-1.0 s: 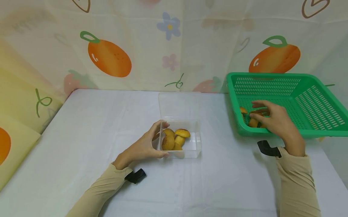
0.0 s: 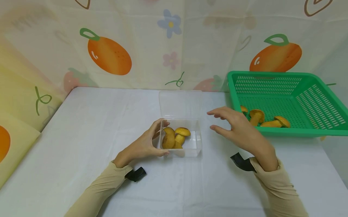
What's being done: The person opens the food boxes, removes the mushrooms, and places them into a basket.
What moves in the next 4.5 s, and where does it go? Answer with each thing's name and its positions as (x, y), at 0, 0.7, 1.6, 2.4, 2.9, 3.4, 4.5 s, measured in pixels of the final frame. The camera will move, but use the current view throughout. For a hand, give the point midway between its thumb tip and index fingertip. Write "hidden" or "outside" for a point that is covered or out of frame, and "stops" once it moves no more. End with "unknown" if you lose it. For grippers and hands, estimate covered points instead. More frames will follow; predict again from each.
yellow-brown toy mushroom: (169, 142) (169, 142) (169, 142) (171, 141) (175, 136) (187, 125) (237, 98)
right hand: (206, 121) (179, 135) (165, 145) (166, 143) (169, 137) (181, 124) (233, 95)

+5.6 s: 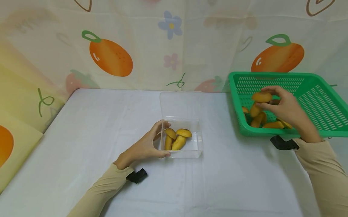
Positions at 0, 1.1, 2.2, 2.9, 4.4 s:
yellow-brown toy mushroom: (259, 102) (251, 108) stops
right hand: (255, 98) (249, 102) (238, 105) (207, 117) (167, 137)

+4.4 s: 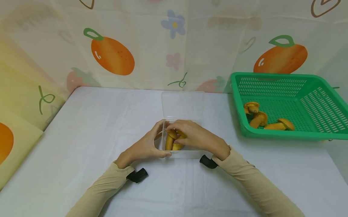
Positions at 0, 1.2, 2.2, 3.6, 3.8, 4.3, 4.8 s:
long-stemmed yellow-brown toy mushroom: (171, 139) (173, 140) (176, 142) (233, 113) (246, 110) (269, 107) (279, 110)
right hand: (168, 137) (168, 142) (171, 143) (228, 114) (240, 112) (264, 109) (274, 111)

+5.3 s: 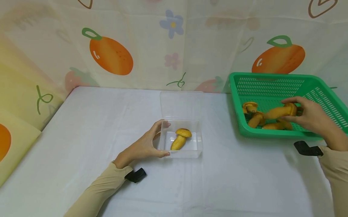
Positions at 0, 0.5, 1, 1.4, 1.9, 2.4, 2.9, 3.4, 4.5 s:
long-stemmed yellow-brown toy mushroom: (281, 112) (280, 114) (274, 115) stops
right hand: (277, 111) (276, 113) (275, 111) (270, 109) (250, 109) (219, 120) (190, 133) (179, 137) (176, 142)

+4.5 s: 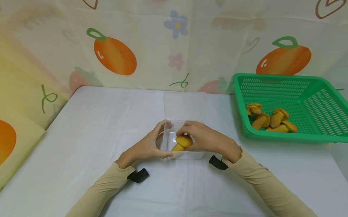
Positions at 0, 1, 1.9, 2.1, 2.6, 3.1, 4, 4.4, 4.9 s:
bright yellow toy mushroom: (182, 143) (182, 140) (218, 114) (226, 111) (246, 102) (262, 100) (272, 106) (277, 107) (276, 108)
right hand: (178, 143) (178, 139) (216, 115) (225, 111) (245, 102) (262, 100) (271, 105) (274, 105) (275, 104)

